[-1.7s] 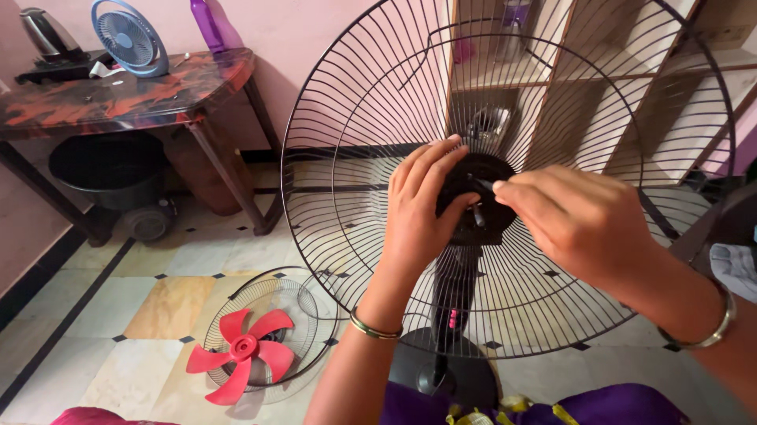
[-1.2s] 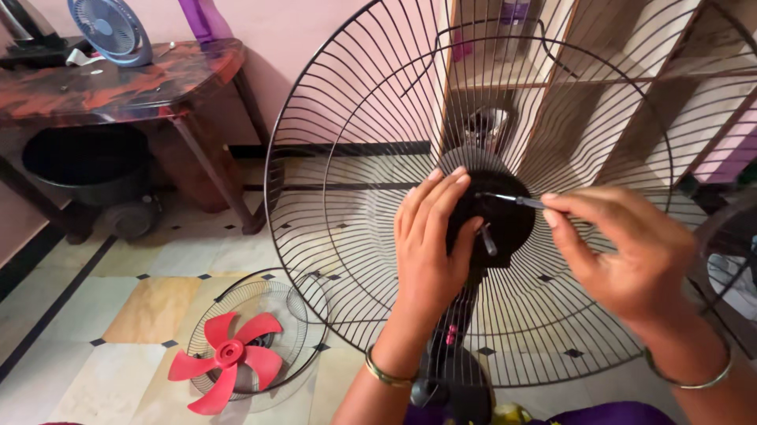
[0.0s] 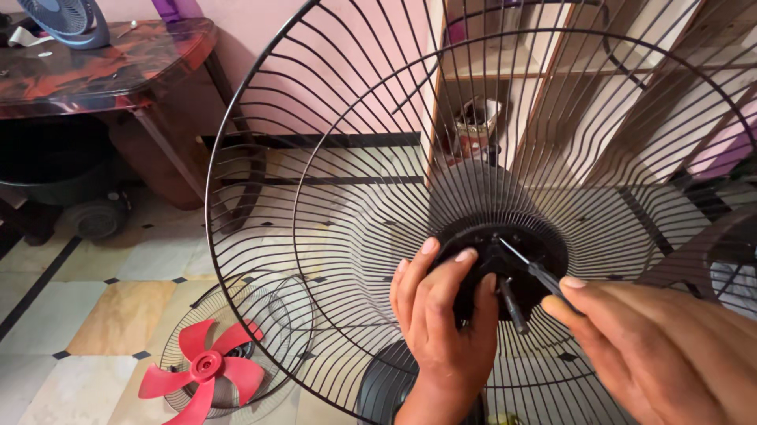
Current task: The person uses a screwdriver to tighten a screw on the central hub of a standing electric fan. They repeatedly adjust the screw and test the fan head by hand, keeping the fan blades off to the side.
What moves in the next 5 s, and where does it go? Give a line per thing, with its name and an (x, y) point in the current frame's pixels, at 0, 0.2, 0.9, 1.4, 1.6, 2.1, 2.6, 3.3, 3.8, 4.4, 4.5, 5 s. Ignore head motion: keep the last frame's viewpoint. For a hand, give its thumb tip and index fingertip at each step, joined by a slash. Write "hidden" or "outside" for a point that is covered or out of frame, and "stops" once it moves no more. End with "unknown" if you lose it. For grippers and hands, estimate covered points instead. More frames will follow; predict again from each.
small black-handled screwdriver: (542, 274) (536, 276) (552, 264) (539, 251) (548, 228) (578, 241) (593, 234) (593, 208) (579, 246) (559, 261) (560, 261) (554, 258)
black pedestal fan with wire guard: (500, 269) (501, 272) (500, 267) (494, 264) (494, 266) (502, 276) (533, 286) (520, 276) (523, 269) (518, 265) stops
left hand: (484, 275)/(461, 257) (484, 275)/(465, 263) (486, 272)/(476, 268) (478, 275)/(480, 273) (478, 279)/(480, 278) (478, 281)/(478, 279) (472, 155)/(401, 111) (328, 62)/(293, 64) (328, 43)/(289, 79) (326, 47)/(289, 76) (325, 46)/(287, 75) (330, 46)/(293, 78)
right hand: (557, 318)/(575, 283) (553, 321)/(567, 281) (574, 293)/(591, 254) (567, 271)/(579, 237) (580, 207)/(580, 192) (634, 236)/(624, 226) (663, 225)/(626, 204) (656, 224)/(652, 207) (609, 260)/(649, 233) (561, 282)/(605, 263) (565, 285)/(608, 264) (561, 278)/(590, 262)

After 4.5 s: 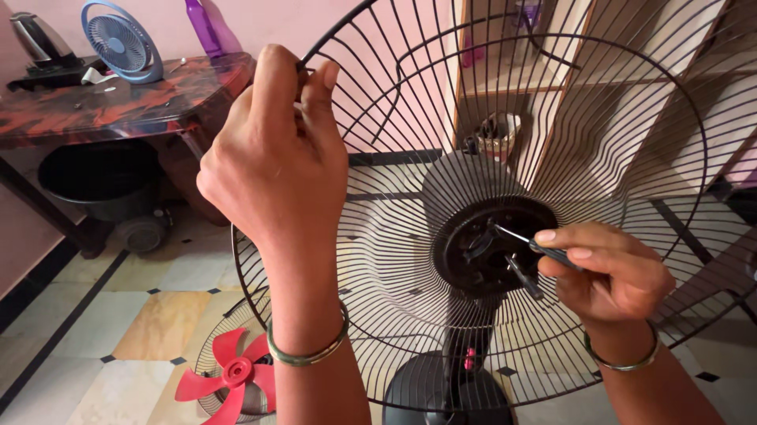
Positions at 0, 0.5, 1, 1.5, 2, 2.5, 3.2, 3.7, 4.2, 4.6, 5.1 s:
small black-handled screwdriver: (538, 246) (532, 242) (507, 233) (531, 252) (508, 246) (522, 250) (558, 240) (568, 225) (550, 244) (544, 247) (539, 248)
left hand: (320, 64)/(292, 87) (324, 63)/(297, 89) (323, 62)/(294, 92) (323, 57)/(291, 96) (327, 63)/(299, 100) (327, 61)/(299, 104) (455, 159)/(428, 98) (487, 201)/(467, 133) (488, 198)/(469, 129) (487, 200)/(468, 132) (528, 271)/(520, 224)
right hand: (543, 267)/(581, 247) (539, 260)/(564, 245) (533, 248)/(551, 244) (518, 282)/(551, 266) (534, 265)/(545, 267) (511, 277)/(543, 266) (573, 258)/(587, 237) (581, 237)/(597, 201) (553, 245)/(568, 233) (541, 241)/(558, 232) (534, 250)/(589, 231)

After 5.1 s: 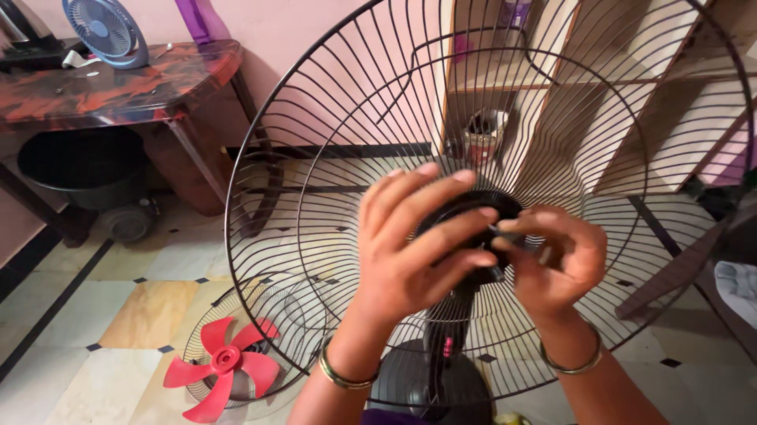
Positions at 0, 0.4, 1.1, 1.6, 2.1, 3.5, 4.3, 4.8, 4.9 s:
small black-handled screwdriver: (506, 235) (511, 244) (458, 242) (460, 250) (454, 240) (479, 234) (487, 241) (485, 235) (491, 232)
left hand: (492, 253)/(484, 210) (496, 279)/(506, 254) (469, 251)/(447, 244) (467, 247)/(448, 236) (449, 231)/(465, 221) (472, 237)/(470, 221) (471, 266)/(475, 251) (472, 257)/(482, 239) (471, 257)/(480, 238)
right hand: (502, 237)/(550, 220) (487, 243)/(521, 232) (460, 238)/(478, 220) (467, 234)/(459, 216) (469, 230)/(456, 212) (507, 250)/(480, 237) (531, 278)/(505, 248) (519, 283)/(505, 242) (533, 272)/(512, 240)

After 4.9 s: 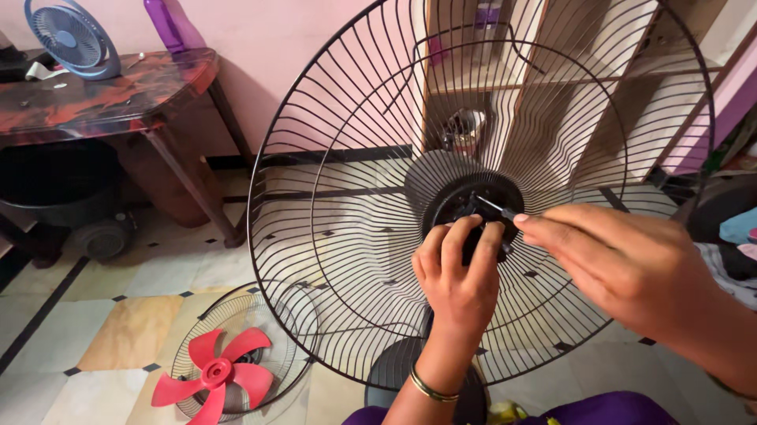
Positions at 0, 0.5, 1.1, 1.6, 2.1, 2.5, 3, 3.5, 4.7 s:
right hand: (549, 248)/(529, 219) (537, 249)/(527, 215) (530, 244)/(535, 210) (523, 240)/(532, 211) (516, 238)/(524, 206) (512, 235)/(529, 209) (521, 234)/(523, 206) (538, 230)/(507, 206) (525, 240)/(534, 219)

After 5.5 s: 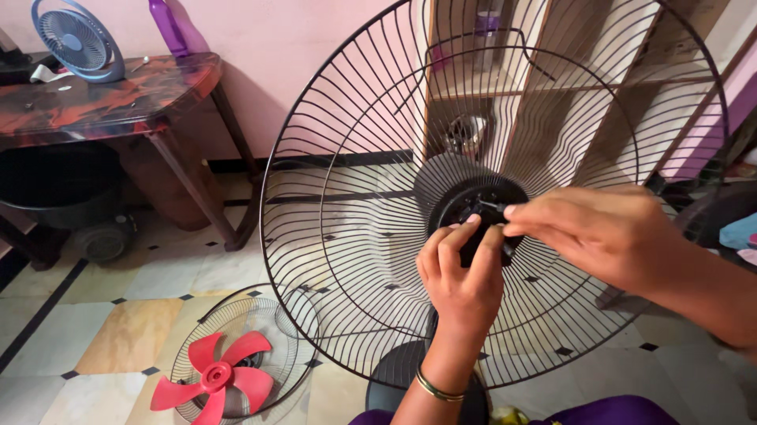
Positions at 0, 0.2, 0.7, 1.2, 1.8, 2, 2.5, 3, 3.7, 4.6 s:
small black-handled screwdriver: (503, 209) (510, 211) (504, 205) (505, 206) (490, 209) (501, 196) (515, 200) (511, 212) (510, 208) (600, 153)
black pedestal fan with wire guard: (478, 222) (480, 220) (479, 221) (478, 221) (478, 222) (478, 221) (480, 220) (478, 220) (478, 220) (480, 240)
left hand: (490, 239)/(497, 223) (492, 240)/(499, 224) (491, 239)/(497, 224) (491, 241)/(499, 224) (490, 237)/(495, 225) (489, 238)/(496, 225) (491, 238)/(498, 224) (489, 239)/(496, 225) (489, 238)/(494, 224) (493, 257)/(503, 252)
right hand: (521, 240)/(516, 211) (535, 236)/(536, 213) (523, 208)/(572, 213) (522, 223)/(529, 205) (505, 216)/(550, 222) (513, 199)/(530, 188) (539, 213)/(544, 191) (522, 226)/(542, 212) (520, 209)/(570, 226) (616, 139)/(627, 134)

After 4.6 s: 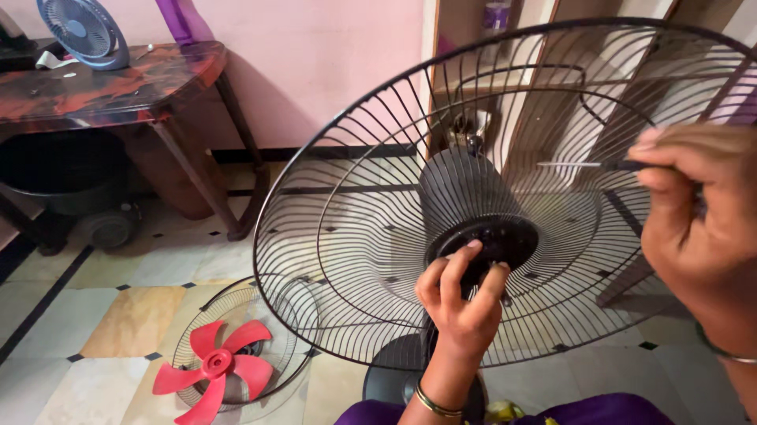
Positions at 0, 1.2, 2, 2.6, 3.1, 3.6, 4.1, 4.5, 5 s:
small black-handled screwdriver: (609, 165) (513, 177) (537, 181) (524, 183) (531, 182) (548, 197) (558, 244) (545, 264) (538, 257)
black pedestal fan with wire guard: (481, 248) (488, 233) (494, 233) stops
left hand: (493, 266)/(504, 262) (490, 256)/(496, 240) (513, 255)/(499, 244) (511, 251)/(500, 242) (489, 252)/(502, 242) (491, 254)/(503, 244) (493, 259)/(510, 245) (456, 250)/(458, 238) (322, 263)/(296, 233)
right hand: (627, 152)/(639, 146) (535, 152)/(533, 158) (563, 160)/(550, 167) (544, 158)/(541, 166) (556, 159)/(549, 166) (567, 195)/(573, 183) (588, 248)/(586, 234) (569, 265)/(560, 253) (559, 251)/(550, 242)

